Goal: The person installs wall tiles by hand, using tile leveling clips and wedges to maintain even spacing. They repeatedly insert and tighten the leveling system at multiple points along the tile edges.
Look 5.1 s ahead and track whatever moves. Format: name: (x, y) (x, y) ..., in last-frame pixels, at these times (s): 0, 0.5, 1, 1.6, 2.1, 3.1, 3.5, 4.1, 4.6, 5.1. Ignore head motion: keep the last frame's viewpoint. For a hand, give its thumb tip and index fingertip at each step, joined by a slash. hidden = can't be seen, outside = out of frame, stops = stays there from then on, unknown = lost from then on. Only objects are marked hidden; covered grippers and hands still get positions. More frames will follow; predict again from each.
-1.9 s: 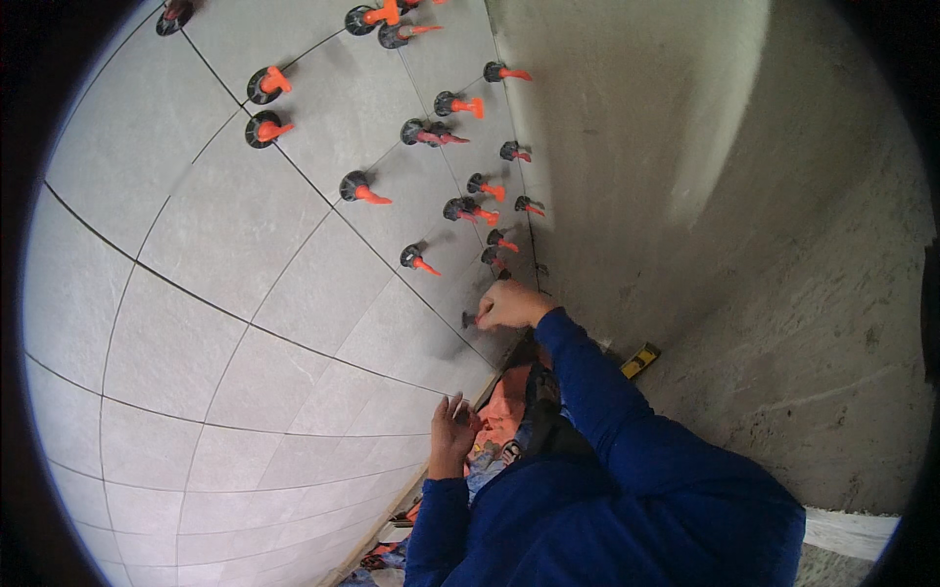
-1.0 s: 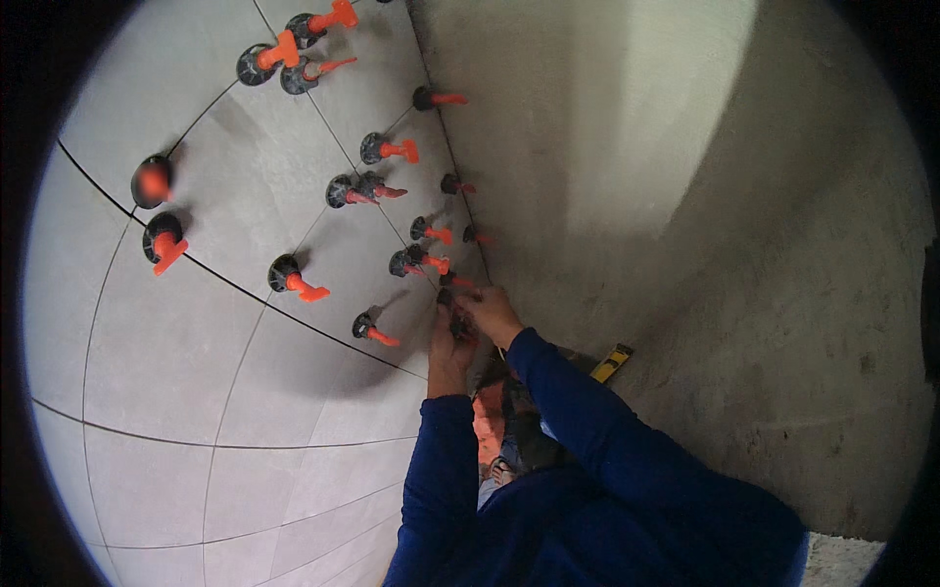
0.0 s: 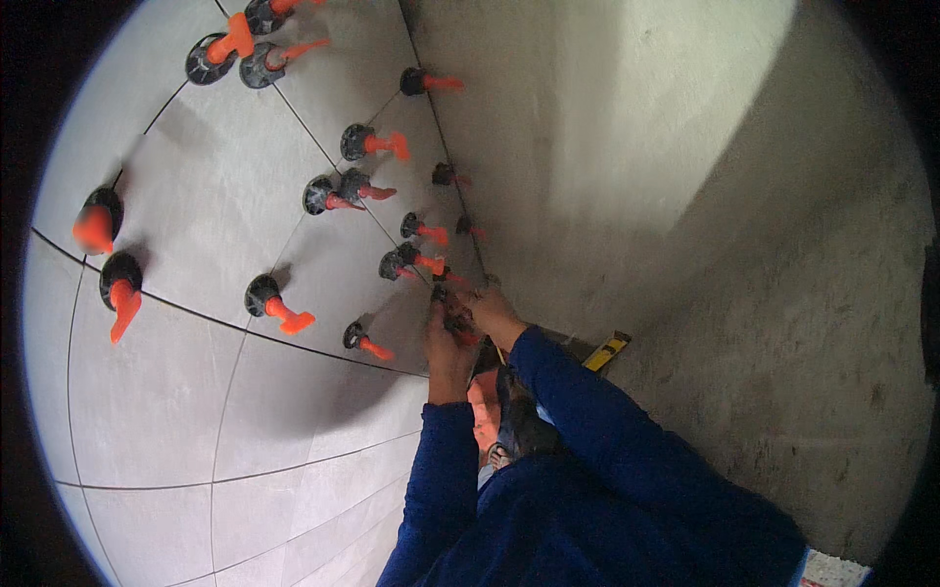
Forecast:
black and orange tile leveling clip: (458, 329) (460, 416) (441, 445) (443, 446) (449, 433) (447, 429) (454, 405) (473, 407) outside hidden
black and orange tile leveling clip: (442, 295) (441, 292) (440, 291) (438, 288) (439, 289) (442, 287) (441, 383) (464, 402) outside hidden
yellow utility knife: (499, 354) hidden hidden hidden hidden (467, 344) (490, 344) (519, 345) (540, 345) (527, 336)
left hand: (441, 306)/(455, 301) (451, 395)/(455, 395) (428, 424)/(432, 421) (427, 426)/(435, 421) (427, 411)/(440, 406) (424, 415)/(438, 405) (422, 386)/(442, 375) (469, 388)/(474, 386) outside outside
right hand: (454, 292)/(450, 306) (447, 298)/(448, 304) (444, 297)/(447, 294) (444, 292)/(450, 294) (441, 292)/(449, 297) (449, 289)/(461, 296) (447, 385)/(447, 373) (481, 316)/(489, 317) (488, 332)/(494, 330) (473, 328)/(476, 327)

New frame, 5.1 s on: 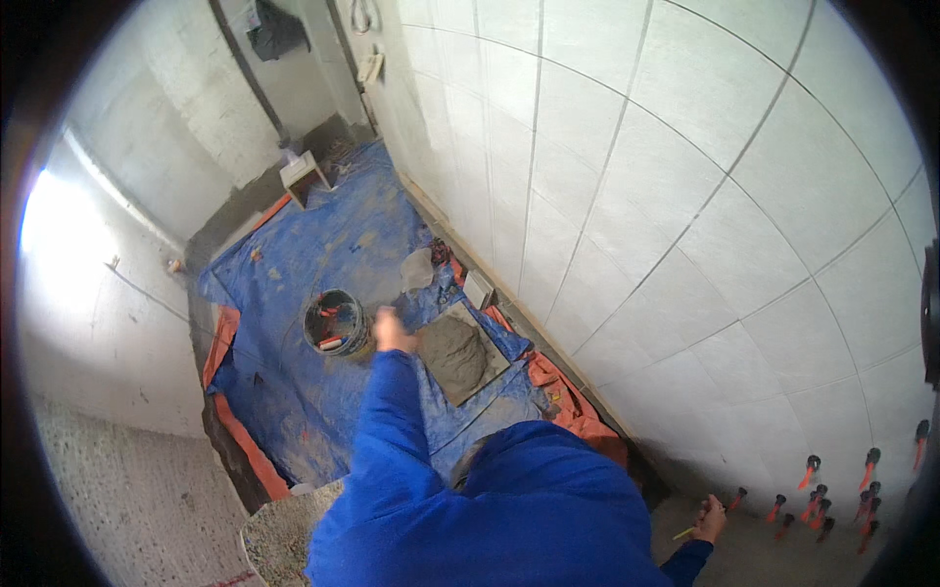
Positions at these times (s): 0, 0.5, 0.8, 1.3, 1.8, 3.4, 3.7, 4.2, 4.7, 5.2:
black and orange tile leveling clip: (778, 506) (778, 506) (774, 512) (769, 511) (775, 503) (773, 504) (773, 501) (735, 488) (755, 520) (760, 520)
yellow utility knife: (684, 533) hidden hidden hidden hidden (718, 524) (717, 518) hidden hidden hidden
left hand: (412, 322)/(403, 318) (690, 487)/(683, 487) (752, 501)/(752, 497) (767, 491)/(764, 499) (764, 495)/(764, 505) (561, 381)/(560, 383) (563, 386)/(561, 383) (705, 452)/(696, 462) (771, 503)/(763, 514) (777, 504)/(773, 517)
right hand: (713, 495)/(710, 496) (717, 528)/(713, 524) (765, 518)/(755, 517) (765, 510)/(759, 512) (767, 512)/(758, 513) (767, 504)/(759, 500) (766, 504)/(758, 499) (732, 490)/(723, 497) (763, 536)/(762, 539) (765, 528)/(766, 528)

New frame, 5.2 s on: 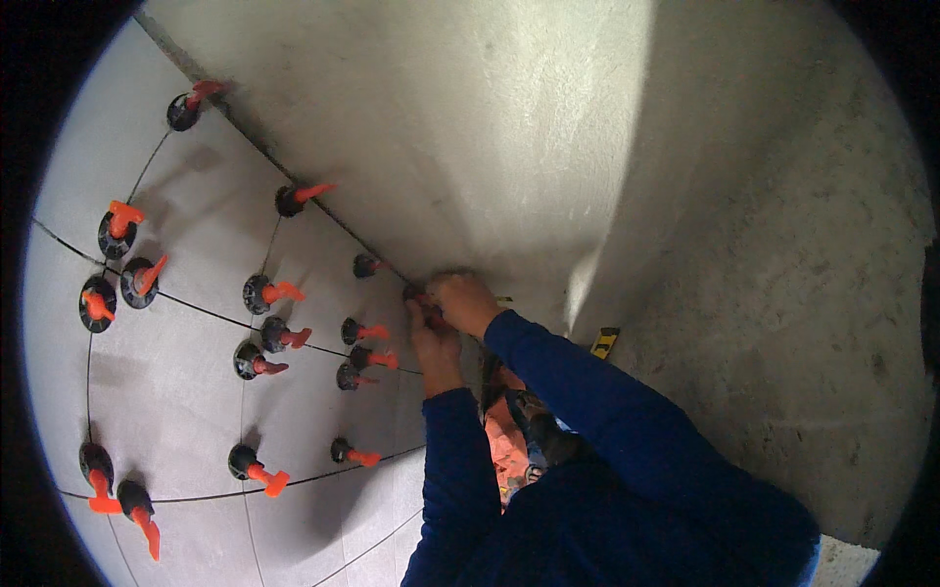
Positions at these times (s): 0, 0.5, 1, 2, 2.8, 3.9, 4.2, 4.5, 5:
black and orange tile leveling clip: (436, 323) (437, 323) (432, 316) (489, 580) (500, 576) (466, 413) (461, 391) stops
black and orange tile leveling clip: (416, 295) (414, 294) (414, 295) (413, 287) (414, 291) (458, 406) (452, 384) stops
left hand: (405, 304)/(421, 291) (412, 302)/(427, 289) (404, 296)/(419, 290) (471, 573)/(479, 580) (483, 566)/(492, 573) (438, 396)/(452, 395) (448, 377)/(447, 372) (455, 375)/(446, 362) (447, 376)/(448, 370)
right hand: (439, 304)/(436, 297) (429, 298)/(436, 299) (425, 294)/(436, 295) (418, 287)/(431, 290) (425, 289)/(428, 293) (459, 374)/(467, 369) (445, 366)/(454, 360) (458, 374)/(459, 367) (444, 377)/(452, 373)

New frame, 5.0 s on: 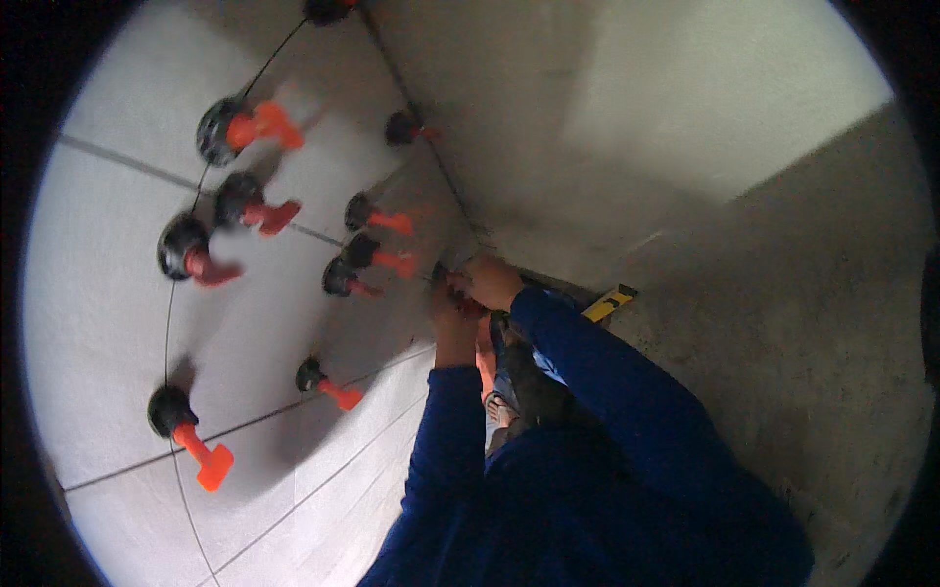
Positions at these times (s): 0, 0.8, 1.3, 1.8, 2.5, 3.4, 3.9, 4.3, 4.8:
black and orange tile leveling clip: (467, 304) hidden hidden hidden (435, 518) (515, 550) (509, 568) (514, 571) (506, 582)
black and orange tile leveling clip: (458, 298) hidden hidden hidden (430, 513) (508, 547) (500, 565) (507, 567) (498, 578)
black and orange tile leveling clip: (445, 274) (444, 269) (456, 269) (457, 261) (454, 258) (452, 251) (452, 250) (454, 252) (452, 260)
left hand: (459, 281)/(461, 274) (444, 275)/(451, 277) (464, 277)/(466, 267) (466, 394)/(467, 374) (425, 505)/(429, 507) (491, 542)/(497, 538) (486, 556)/(494, 558) (492, 559)/(499, 561) (482, 569)/(489, 568)
right hand: (455, 282)/(464, 278) (453, 270)/(459, 270) (464, 267)/(466, 274) (467, 260)/(462, 263) (469, 248)/(462, 258) (449, 250)/(458, 255) (448, 256)/(456, 254) stops

